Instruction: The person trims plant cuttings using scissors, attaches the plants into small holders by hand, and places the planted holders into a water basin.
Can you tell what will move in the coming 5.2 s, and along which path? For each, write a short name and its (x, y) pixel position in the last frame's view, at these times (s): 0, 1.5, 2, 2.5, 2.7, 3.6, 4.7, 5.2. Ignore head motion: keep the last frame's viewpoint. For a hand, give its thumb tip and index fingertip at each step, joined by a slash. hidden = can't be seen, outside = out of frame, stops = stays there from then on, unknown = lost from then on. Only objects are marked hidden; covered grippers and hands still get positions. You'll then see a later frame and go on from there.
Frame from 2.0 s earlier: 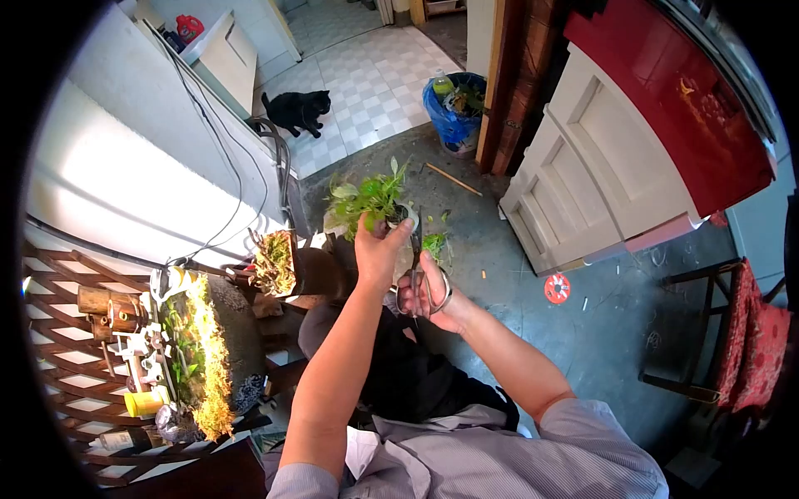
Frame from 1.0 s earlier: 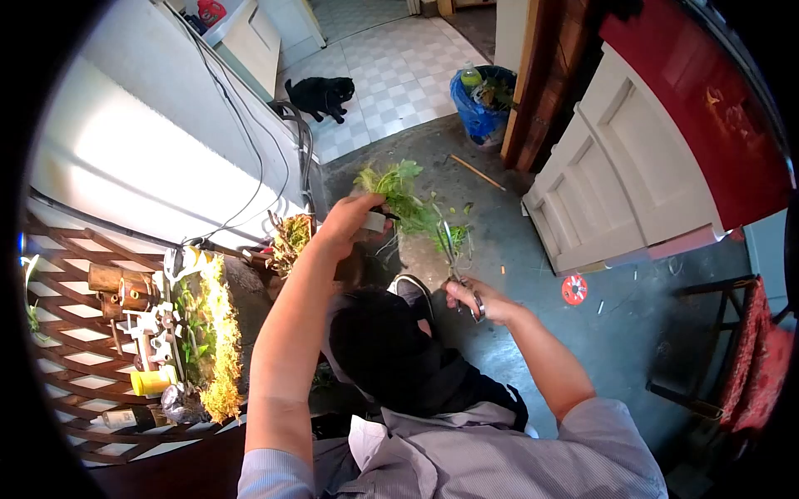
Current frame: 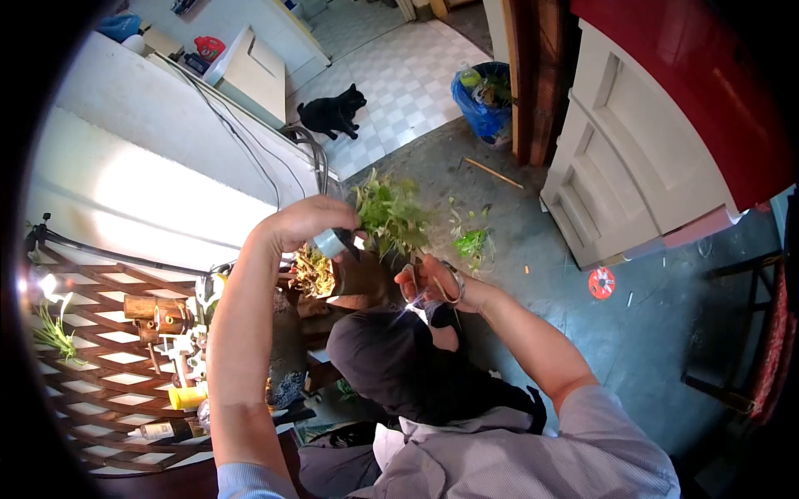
leafy green plant in a small white holder: (378, 221) (392, 231) (393, 239) (347, 215) (356, 224) (364, 202) (356, 200) (376, 220)
metal scissors: (418, 268) (442, 268) (449, 248) (432, 279) (422, 267) (440, 278) (420, 276) (430, 262)
left hand: (354, 223)/(356, 234) (366, 244)/(366, 236) (368, 254)/(367, 244) (327, 230)/(331, 218) (331, 237)/(337, 223) (356, 210)/(362, 214) (340, 203)/(362, 214) (354, 220)/(374, 241)
right hand: (425, 254)/(400, 282) (427, 290)/(442, 272) (434, 268)/(451, 267) (433, 301)/(434, 311) (424, 280)/(408, 300) (436, 285)/(431, 310) (439, 261)/(402, 319) (453, 229)/(422, 285)

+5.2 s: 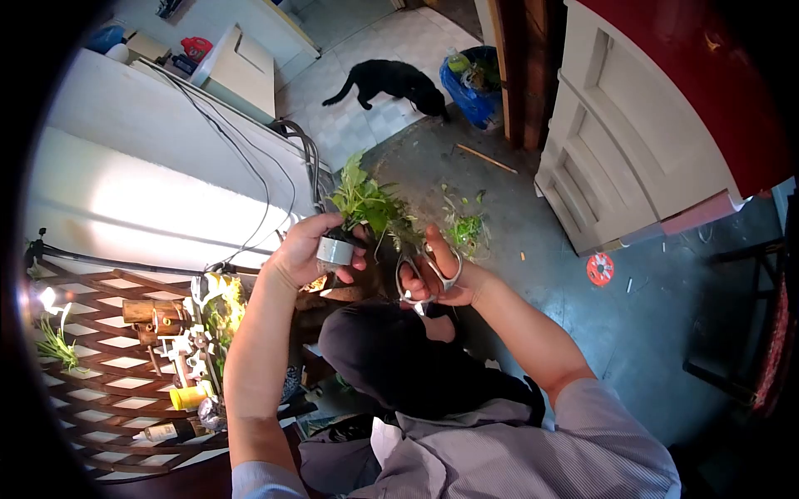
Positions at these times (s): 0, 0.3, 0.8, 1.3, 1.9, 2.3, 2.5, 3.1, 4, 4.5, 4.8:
leafy green plant in a small white holder: (358, 212) (343, 212) (269, 283) (323, 359) (337, 376) (344, 370) (355, 372) (335, 363) (332, 364) (329, 359) (308, 372)
metal scissors: (415, 253) (459, 242) (536, 309) hidden hidden hidden hidden hidden hidden hidden hidden
left hand: (336, 214)/(357, 233) (317, 211)/(343, 230) (299, 306)/(286, 287) (348, 372)/(331, 360) (342, 390)/(331, 377) (348, 387)/(341, 379) (350, 383)/(345, 375) (348, 386)/(336, 372) (343, 387)/(332, 374) (347, 384)/(335, 368) (323, 390)/(321, 368)
right hand: (437, 218)/(407, 277) (456, 243)/(460, 270) (532, 322)/(534, 318) (479, 231)/(478, 229) (322, 365)/(326, 360) (310, 350)/(315, 341) (316, 365)/(325, 352) (318, 318)/(323, 310) (311, 337)/(317, 330) (311, 329)/(320, 330) (331, 334)/(318, 313)

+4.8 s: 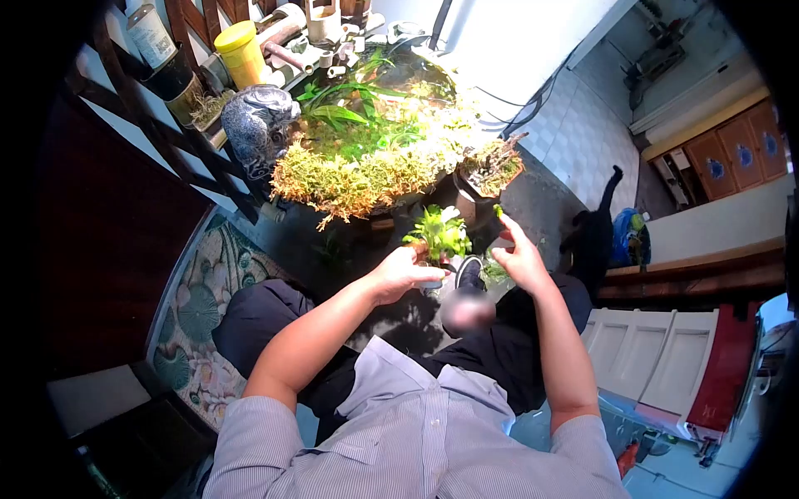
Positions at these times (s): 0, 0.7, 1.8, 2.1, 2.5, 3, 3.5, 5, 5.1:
leafy green plant in a small white holder: (437, 241) (439, 238) (442, 242) (440, 244) (442, 252) (446, 262) (447, 255) (429, 262) (431, 265)
left hand: (442, 276)/(448, 253) (441, 278)/(450, 258) (447, 289)/(443, 252) (446, 288)/(439, 253) (446, 284)/(447, 261) (437, 294)/(444, 278) (439, 291)/(441, 264) (426, 268)/(432, 254) (423, 265)/(427, 248)
right hand: (494, 248)/(500, 222) (469, 260)/(472, 264) (483, 252)/(486, 252) (495, 253)/(498, 250) (508, 254)/(511, 243) (470, 262)/(475, 248) (508, 238)/(502, 240) (439, 273)/(433, 256) (439, 265)/(433, 249)

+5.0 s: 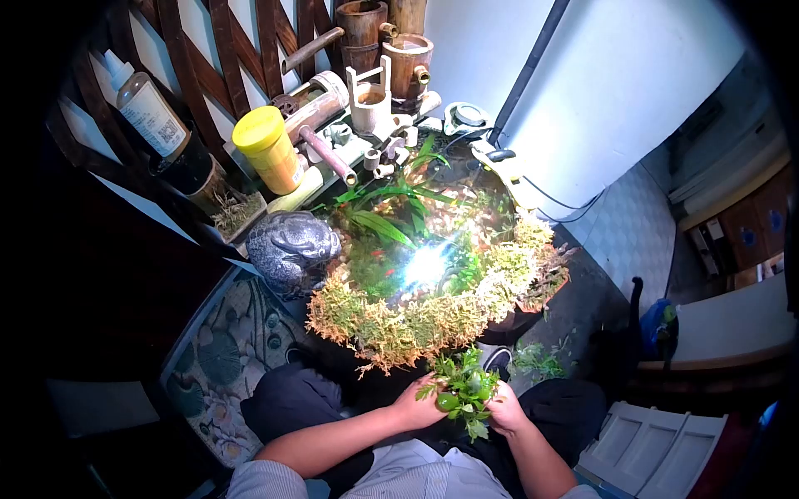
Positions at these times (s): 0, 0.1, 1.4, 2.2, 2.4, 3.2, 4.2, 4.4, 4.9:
leafy green plant in a small white holder: (462, 389) (463, 392) (464, 386) (469, 388) (467, 397) (545, 367) (517, 404) (501, 409) (488, 445)
left hand: (459, 401)/(467, 385) (456, 394)/(462, 375) (457, 396)/(463, 377) (465, 417)/(451, 393) (463, 425)/(455, 398) (426, 410)/(441, 396) (481, 443)/(488, 423) (481, 426)/(486, 403) (473, 429)/(483, 403)
right hand: (470, 397)/(467, 377) (471, 393)/(467, 374) (477, 389)/(475, 371) (525, 408)/(527, 387) (464, 441)/(464, 400) (532, 397)/(548, 358) (507, 408)/(518, 390) (488, 422)/(507, 387) (502, 450)/(509, 388)

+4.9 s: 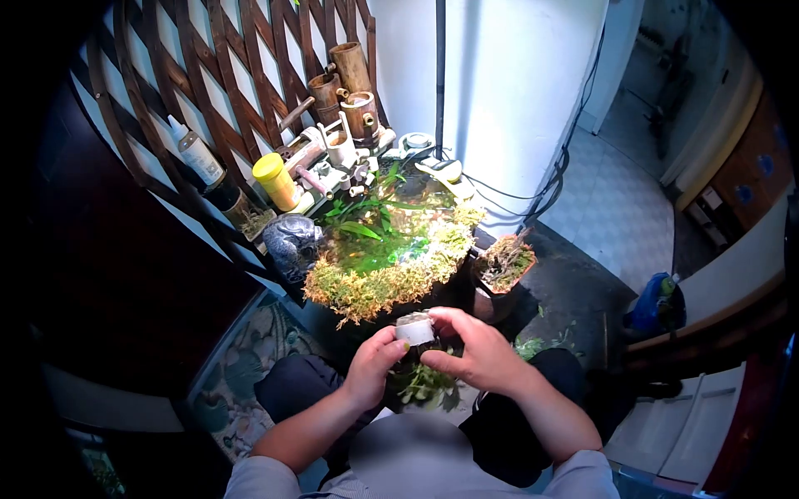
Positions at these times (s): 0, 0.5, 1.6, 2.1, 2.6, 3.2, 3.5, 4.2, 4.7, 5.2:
leafy green plant in a small white holder: (422, 362) (436, 342) (394, 279) (396, 276) (375, 271) (387, 159) (392, 179) (414, 192) (425, 207) (427, 202)
left hand: (402, 340)/(419, 330) (399, 301)/(416, 323) (415, 289)/(421, 281) (430, 305)/(425, 285) (406, 290)/(404, 285) (395, 178)/(388, 162) (406, 193)/(393, 190) (424, 208)/(415, 211) (404, 207)/(399, 210) (421, 199)/(418, 193)
right hand: (426, 358)/(434, 313) (456, 296)/(434, 309) (450, 290)/(426, 294) (440, 302)/(442, 284) (413, 322)/(428, 292) (431, 319)/(428, 311) (435, 314)/(433, 307) (431, 320)/(430, 312) (428, 319)/(428, 314) (435, 310)/(435, 302)

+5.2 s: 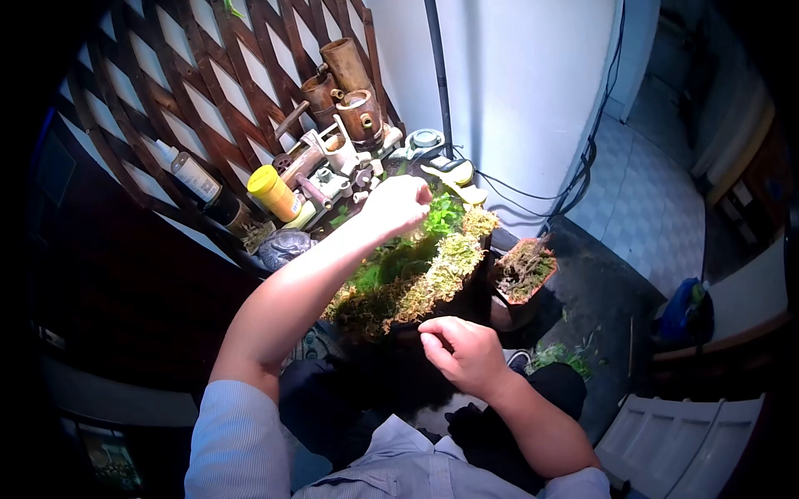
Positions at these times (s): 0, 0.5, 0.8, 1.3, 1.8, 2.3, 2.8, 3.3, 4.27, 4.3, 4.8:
left hand: (423, 209)/(420, 201) (430, 405)/(432, 400) (401, 386)/(406, 379) (404, 389)/(406, 384) (407, 396)/(409, 390) (409, 394)/(410, 386) (408, 395)/(408, 389) (408, 396)/(411, 389) (406, 397)/(410, 392) stops
right hand: (428, 340)/(429, 332) (519, 294)/(518, 288) (507, 298)/(507, 293) (395, 249)/(395, 235) (400, 254)/(423, 240) (417, 249)/(426, 244) (408, 237)/(417, 232) (370, 226)/(394, 224) (451, 169)/(457, 181) (476, 166)/(476, 179) (605, 284)/(616, 286)

